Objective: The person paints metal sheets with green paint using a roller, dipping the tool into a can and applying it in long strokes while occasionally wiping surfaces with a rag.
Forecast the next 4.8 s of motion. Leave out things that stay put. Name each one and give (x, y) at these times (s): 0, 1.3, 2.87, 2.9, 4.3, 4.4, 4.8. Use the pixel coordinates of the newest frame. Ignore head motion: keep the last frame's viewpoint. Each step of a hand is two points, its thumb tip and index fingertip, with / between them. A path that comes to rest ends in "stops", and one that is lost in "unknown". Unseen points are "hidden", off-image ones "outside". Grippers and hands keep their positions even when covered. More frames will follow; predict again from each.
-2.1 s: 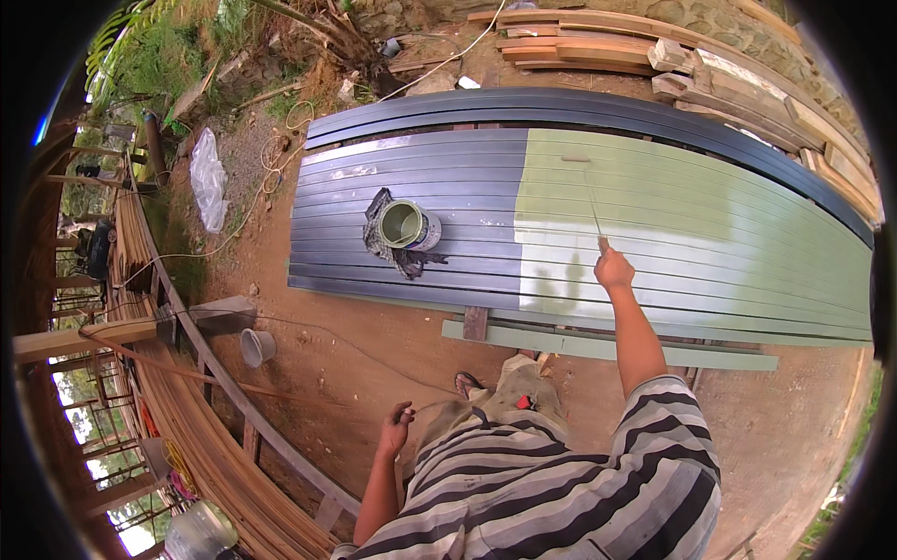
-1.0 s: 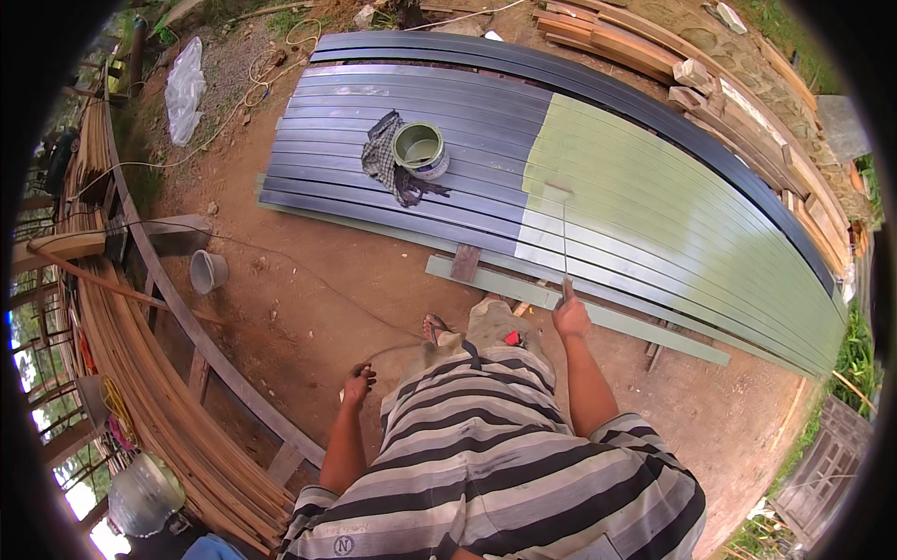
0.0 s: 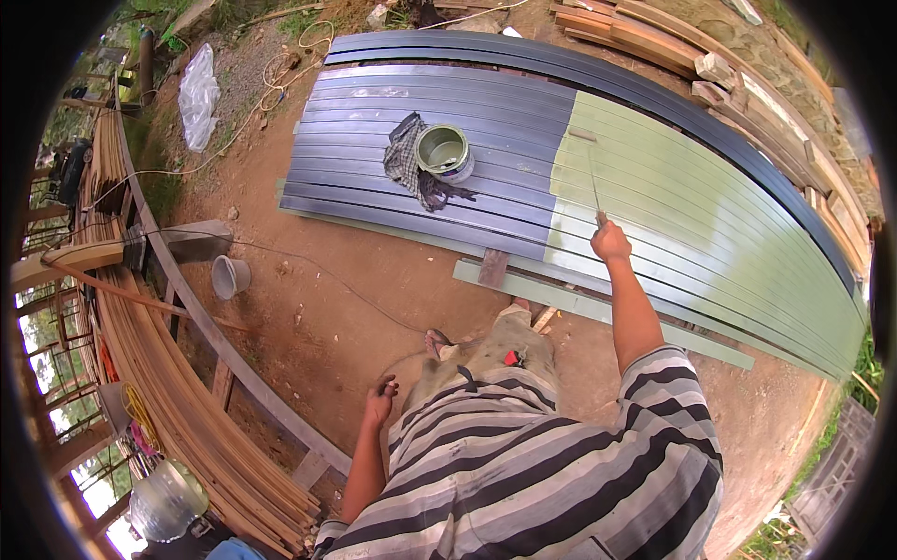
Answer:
long-handled paint roller: (593, 178) (568, 199) (524, 347) (523, 350) (567, 168) (561, 196) (532, 320)
left hand: (391, 382)/(393, 377) (361, 376)/(365, 371) (374, 401)/(378, 398) (374, 403)/(378, 401) (378, 384)/(381, 380) (373, 375)/(376, 370) (346, 378)/(350, 374)
right hand: (600, 232)/(600, 214) (571, 254)/(574, 239) (542, 398)/(549, 383) (539, 402)/(548, 385) (575, 221)/(578, 214) (569, 251)/(571, 240) (530, 372)/(537, 353)

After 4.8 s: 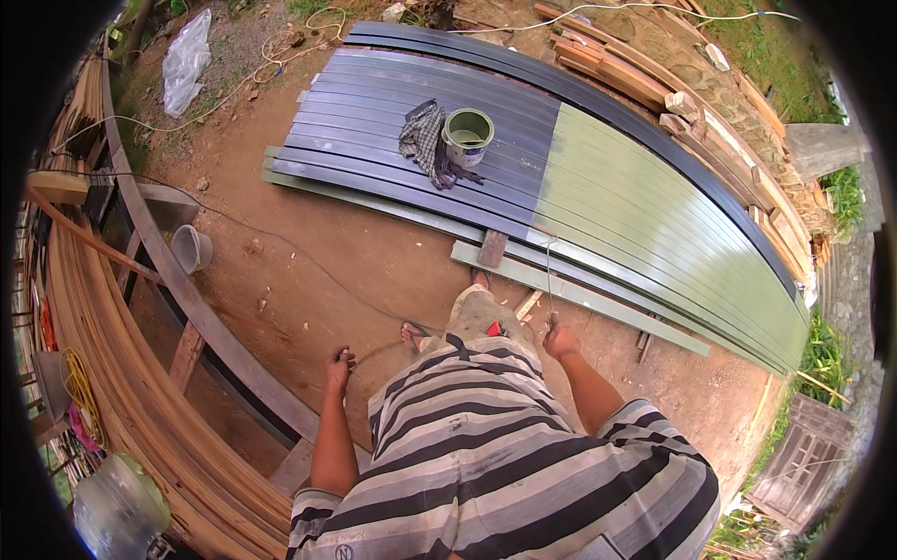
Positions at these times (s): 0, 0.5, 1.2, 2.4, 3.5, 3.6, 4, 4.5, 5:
long-handled paint roller: (549, 284) (548, 298) (581, 135) (553, 312) (609, 158) (616, 144) (548, 159) (512, 137) (474, 127)
left hand: (347, 350)/(349, 347) (361, 384)/(362, 381) (396, 338)/(393, 335) (366, 368)/(368, 366) (427, 341)/(423, 336) (440, 334)/(434, 329) (430, 373)/(427, 372) (390, 339)/(388, 339) (311, 345)/(313, 344)
right hand: (549, 333)/(552, 317) (550, 345)/(555, 327) (584, 164)/(583, 162) (561, 359)/(567, 343) (614, 186)/(611, 182) (619, 168)/(617, 163) (589, 216)/(583, 190) (554, 155)/(549, 153) (483, 145)/(490, 138)

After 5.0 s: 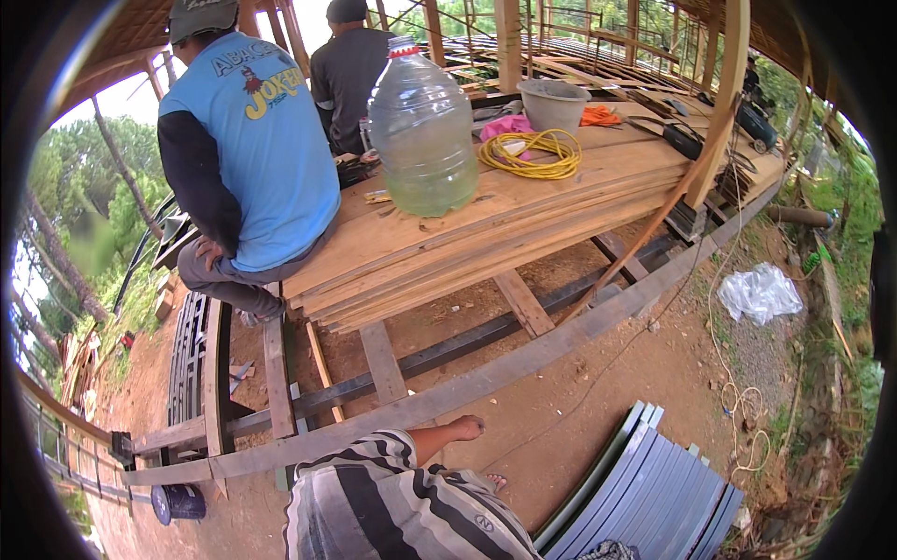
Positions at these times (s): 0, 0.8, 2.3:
long-handled paint roller: outside outside (672, 544)
dark checkered rag: (611, 552) (611, 552) (645, 414)
left hand: (481, 431)/(481, 429) (537, 433)/(533, 436) (653, 394)/(649, 405)
right hand: outside outside (682, 556)/outside

